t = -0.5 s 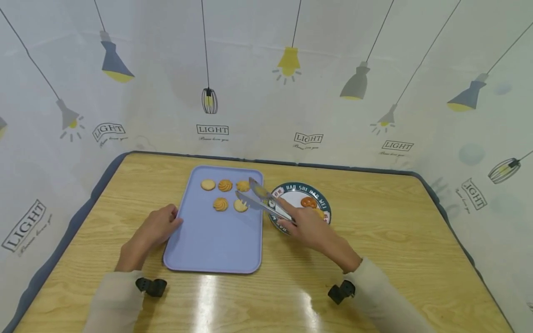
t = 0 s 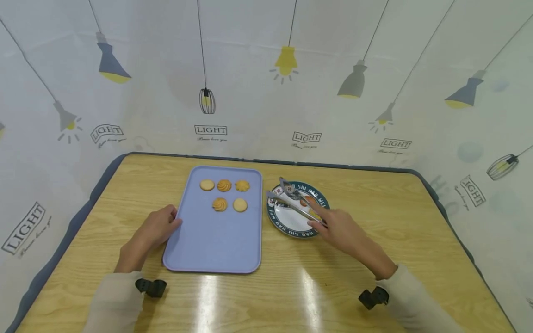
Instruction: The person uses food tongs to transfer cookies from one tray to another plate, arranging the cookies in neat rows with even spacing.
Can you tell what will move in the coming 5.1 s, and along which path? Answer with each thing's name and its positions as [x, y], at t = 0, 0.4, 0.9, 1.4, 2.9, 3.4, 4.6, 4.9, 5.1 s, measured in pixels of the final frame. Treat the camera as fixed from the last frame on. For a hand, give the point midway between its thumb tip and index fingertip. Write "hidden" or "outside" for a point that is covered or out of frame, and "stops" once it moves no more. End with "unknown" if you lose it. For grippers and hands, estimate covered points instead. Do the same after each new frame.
metal food tongs: [297, 203] [313, 202] [323, 204] [322, 204] [290, 195] [262, 193] [218, 197] stops
brown pretzel-shaped cookie: [307, 201] [307, 201] [307, 201] [310, 200] [277, 192] [250, 189] [207, 194] [205, 196] [203, 198]
right hand: [306, 208] [322, 211] [333, 211] [332, 211] [299, 201] [274, 199] [232, 202] stops

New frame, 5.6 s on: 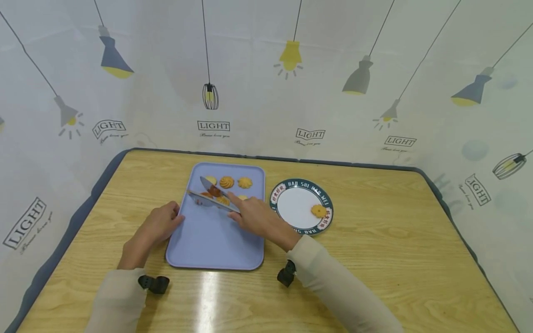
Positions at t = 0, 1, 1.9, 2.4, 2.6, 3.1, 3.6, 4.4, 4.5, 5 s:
metal food tongs: [217, 197] [241, 196] [288, 204] [315, 208] [322, 210] [336, 213] [336, 213] [333, 211] [330, 209] [308, 204]
golden ring-shaped cookie: [319, 211] [319, 211] [319, 211] [319, 211] [319, 211] [319, 211] [322, 208] [319, 206] [315, 204] [293, 200]
right hand: [230, 202] [254, 201] [300, 212] [324, 216] [331, 218] [344, 221] [343, 221] [341, 219] [339, 218] [318, 213]

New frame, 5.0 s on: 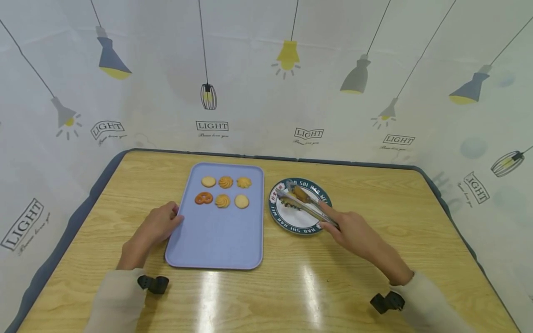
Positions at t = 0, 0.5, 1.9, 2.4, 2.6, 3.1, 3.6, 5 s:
metal food tongs: [306, 203] [281, 205] [256, 221] [268, 205] [277, 200] [302, 193] [320, 189] [349, 189]
golden ring-shaped cookie: [291, 199] [268, 201] [239, 220] stops
right hand: [317, 212] [294, 212] [270, 224] [283, 212] [290, 208] [314, 201] [330, 199] [354, 200]

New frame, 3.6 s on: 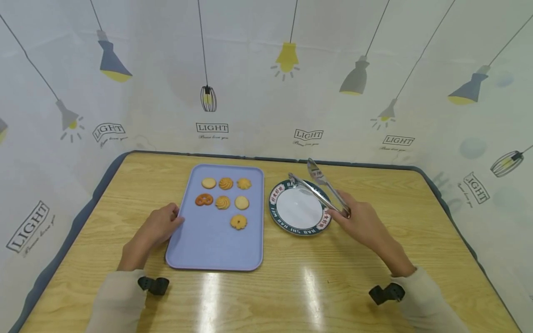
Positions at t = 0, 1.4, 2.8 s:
metal food tongs: [320, 190] [349, 189] [369, 204]
right hand: [329, 200] [353, 201] [371, 214]

